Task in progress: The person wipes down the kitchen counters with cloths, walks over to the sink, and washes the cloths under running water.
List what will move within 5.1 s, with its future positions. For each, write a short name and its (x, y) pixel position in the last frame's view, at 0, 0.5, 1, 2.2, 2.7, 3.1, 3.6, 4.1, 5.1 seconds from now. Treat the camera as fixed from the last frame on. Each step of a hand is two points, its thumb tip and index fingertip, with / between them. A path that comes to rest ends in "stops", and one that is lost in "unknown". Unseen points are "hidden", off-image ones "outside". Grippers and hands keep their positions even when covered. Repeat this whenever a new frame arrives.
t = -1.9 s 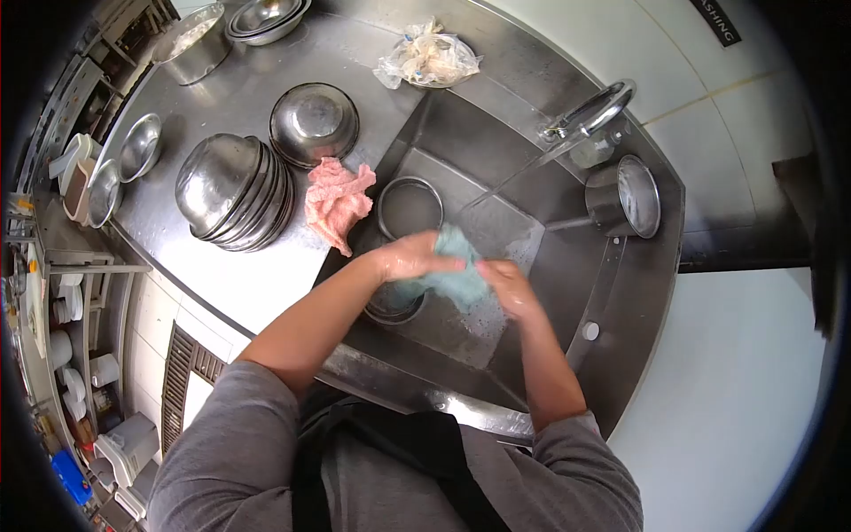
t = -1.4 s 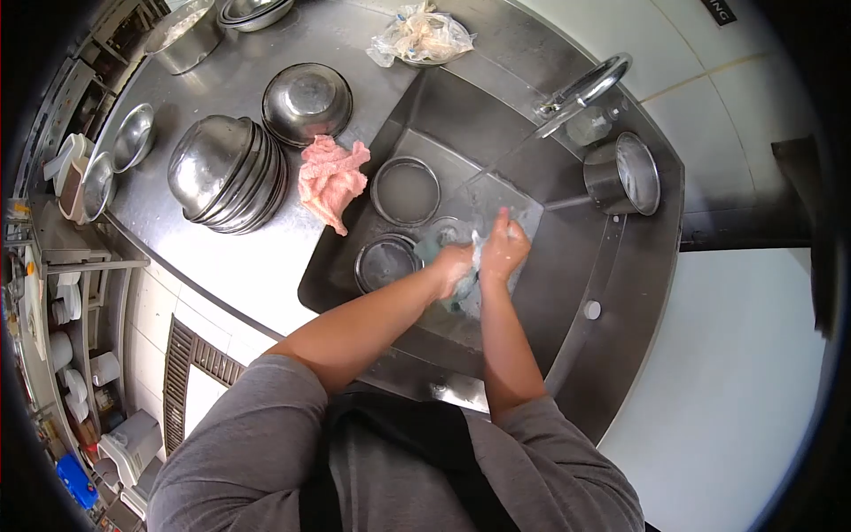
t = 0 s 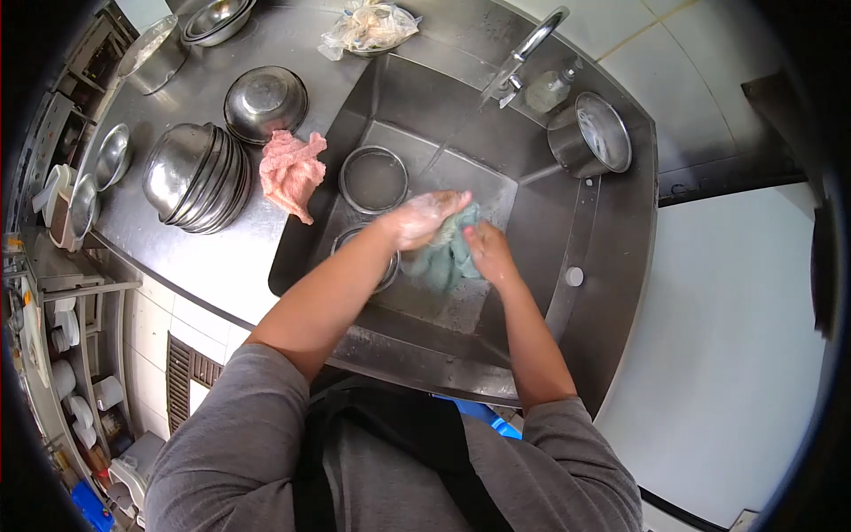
light green cloth: (448, 250) (472, 233) (466, 239) (443, 224) (415, 195) (425, 146) (431, 186) (416, 128) (400, 153)
left hand: (471, 216)/(467, 222) (469, 198)/(477, 212) (480, 193)/(470, 203) (437, 183)/(453, 194) (418, 142)/(421, 145) (413, 127)/(430, 149) (433, 117)/(446, 137) (423, 103)/(439, 126) (431, 119)/(442, 140)
right hand: (475, 224)/(480, 232) (471, 207)/(471, 221) (485, 224)/(482, 233) (467, 145)/(458, 176) (432, 142)/(451, 164) (447, 101)/(441, 126) (446, 123)/(448, 135) (413, 112)/(421, 128) (470, 106)/(466, 117)

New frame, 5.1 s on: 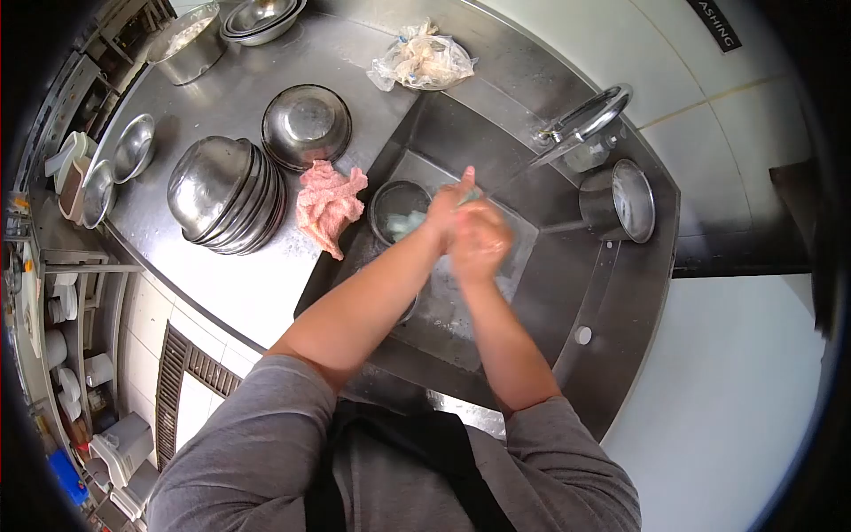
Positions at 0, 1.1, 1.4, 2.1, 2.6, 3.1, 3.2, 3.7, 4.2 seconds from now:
light green cloth: (445, 210) (470, 259) (464, 268) (454, 271) (520, 174) (509, 205) (503, 190) (527, 163) (530, 167)
left hand: (482, 181)/(486, 200) (497, 211)/(492, 218) (482, 243)/(482, 226) (494, 182)/(504, 197) (498, 167)/(486, 176) (535, 149)/(546, 150) (529, 132)/(543, 117) (502, 182)/(500, 155) (521, 171)/(515, 165)
right hand: (523, 175)/(515, 184) (506, 173)/(498, 205) (508, 239)/(508, 249) (504, 167)/(501, 189) (565, 145)/(549, 147) (556, 145)/(533, 141) (509, 180)/(500, 171) (559, 166)/(548, 156) (544, 154)/(544, 146)

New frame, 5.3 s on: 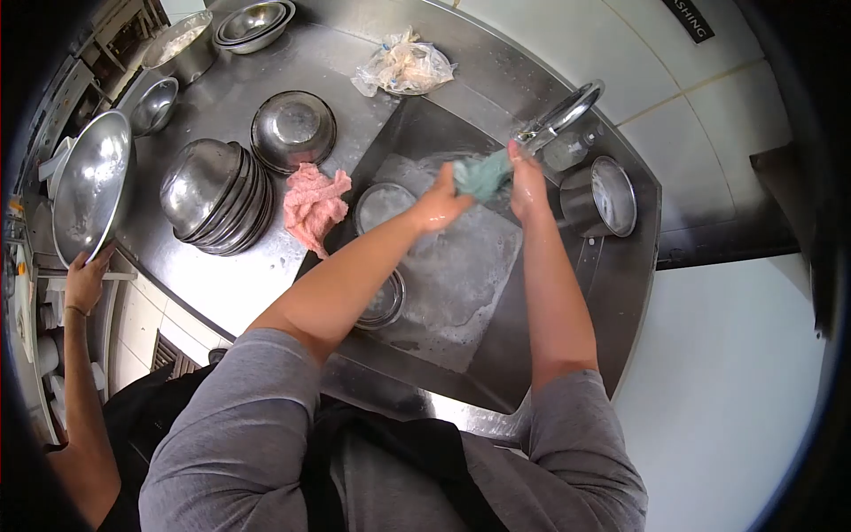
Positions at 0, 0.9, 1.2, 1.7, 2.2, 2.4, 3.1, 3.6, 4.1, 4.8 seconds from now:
light green cloth: (483, 174) (467, 177) (477, 184) (472, 173) (489, 167) (493, 155) (472, 160) (487, 187) (516, 163) (507, 165)
left hand: (468, 182)/(460, 167) (492, 159)/(498, 131) (471, 126)/(485, 141) (489, 154)/(501, 158) (484, 166)/(478, 163) (486, 138)/(497, 157) (477, 120)/(488, 108) (484, 173)/(489, 184) (468, 178)/(466, 169) (484, 200)/(482, 177)
right hand: (514, 143)/(504, 146) (497, 166)/(497, 161) (525, 146)/(523, 137) (492, 137)/(495, 168) (519, 147)/(517, 139) (491, 128)/(489, 139) (482, 181)/(484, 172) (517, 135)/(510, 150) (554, 149)/(543, 137) (540, 147)/(532, 139)

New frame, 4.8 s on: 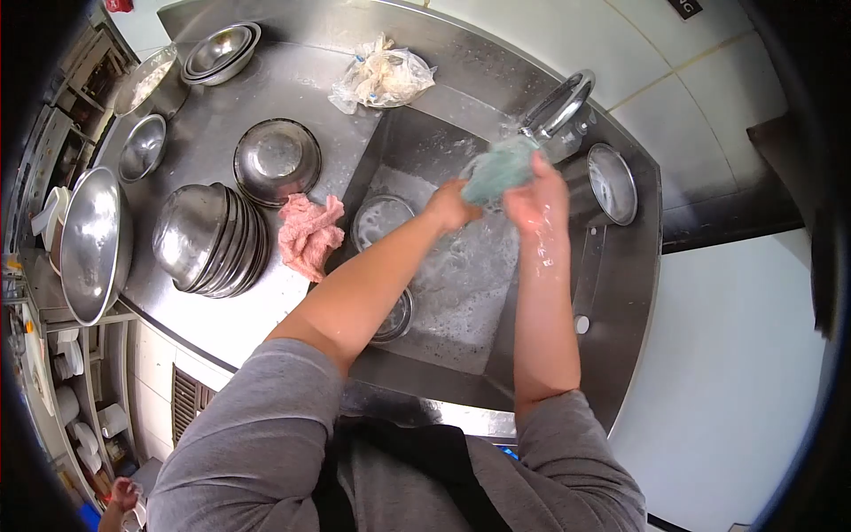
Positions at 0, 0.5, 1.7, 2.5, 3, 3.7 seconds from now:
light green cloth: (501, 170) (483, 192) (495, 164) (512, 207) (495, 161) (488, 184)
left hand: (481, 208)/(476, 183) (472, 211)/(478, 176) (488, 143)/(486, 135) (513, 224)/(517, 218) (471, 152)/(459, 120) (500, 169)/(488, 159)
right hand: (534, 150)/(524, 142) (515, 184)/(494, 170) (514, 149)/(506, 145) (494, 177)/(483, 180) (527, 154)/(509, 146) (505, 147)/(504, 145)

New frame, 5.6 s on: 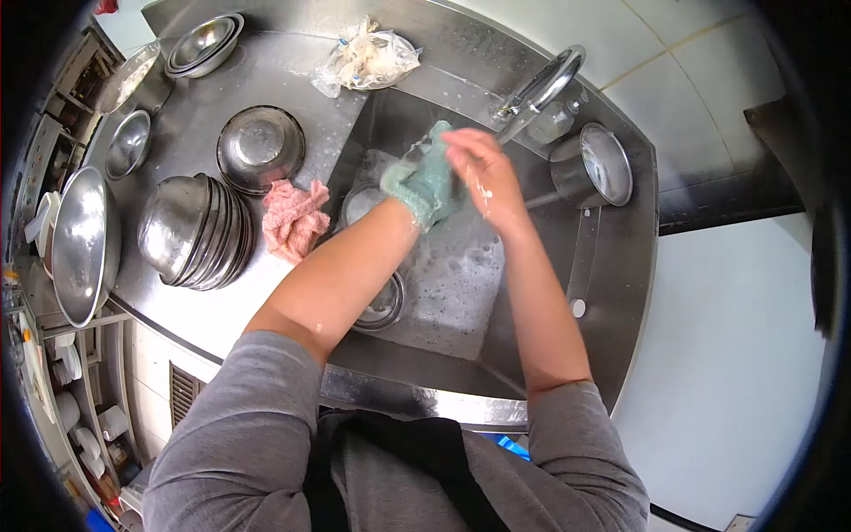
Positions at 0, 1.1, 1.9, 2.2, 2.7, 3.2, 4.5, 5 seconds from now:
light green cloth: (425, 181) (491, 145) (481, 152) (492, 144) (496, 147) hidden (471, 181) (477, 163)
left hand: (449, 127)/(480, 146) (468, 168)/(459, 136) (475, 125)/(481, 128) (498, 137)/(501, 102) (494, 125)/(479, 113) (451, 307)/(456, 302) (495, 161)/(486, 151) (463, 156)/(460, 130)
right hand: (452, 152)/(443, 143) (544, 133)/(528, 123) (513, 136)/(502, 131) (511, 130)/(482, 119) (528, 140)/(519, 132) (413, 225)/(421, 232) (509, 106)/(505, 112) (500, 152)/(499, 139)

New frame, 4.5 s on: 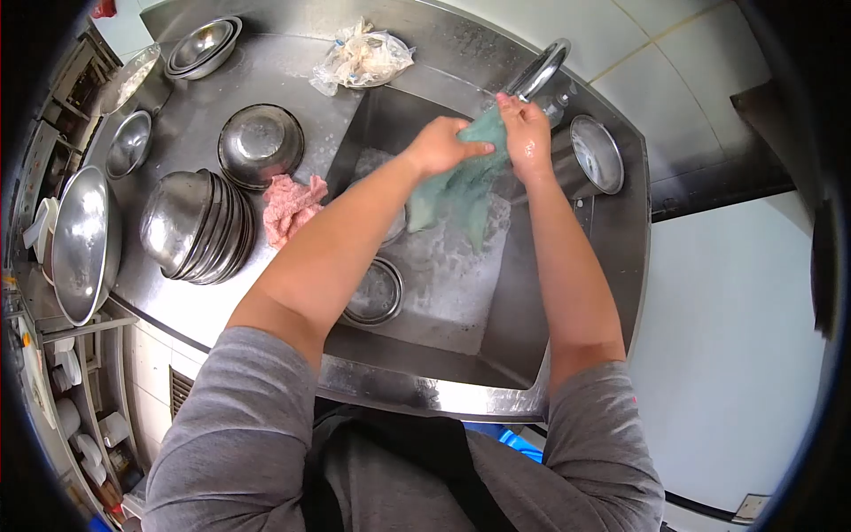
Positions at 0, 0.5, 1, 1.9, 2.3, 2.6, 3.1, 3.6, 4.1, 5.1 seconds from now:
light green cloth: (465, 170) (470, 152) (448, 161) (492, 151) (470, 142) (480, 143) (482, 141) (477, 268) (550, 343) (630, 435)
left hand: (488, 150)/(478, 142) (457, 147)/(453, 122) (473, 113)/(497, 119) (486, 158)/(485, 131) (457, 102)/(478, 129) (489, 122)/(488, 117) (469, 103)/(461, 110) (475, 290)/(476, 285) (418, 348)/(426, 340) (355, 205)/(343, 209)
right hand: (500, 98)/(496, 104) (492, 141)/(490, 130) (473, 131)/(497, 117) (509, 147)/(487, 132) (457, 133)/(471, 131) (503, 128)/(487, 122) (469, 120)/(478, 132) (453, 185)/(439, 227) (375, 282)/(394, 298) (615, 450)/(636, 452)

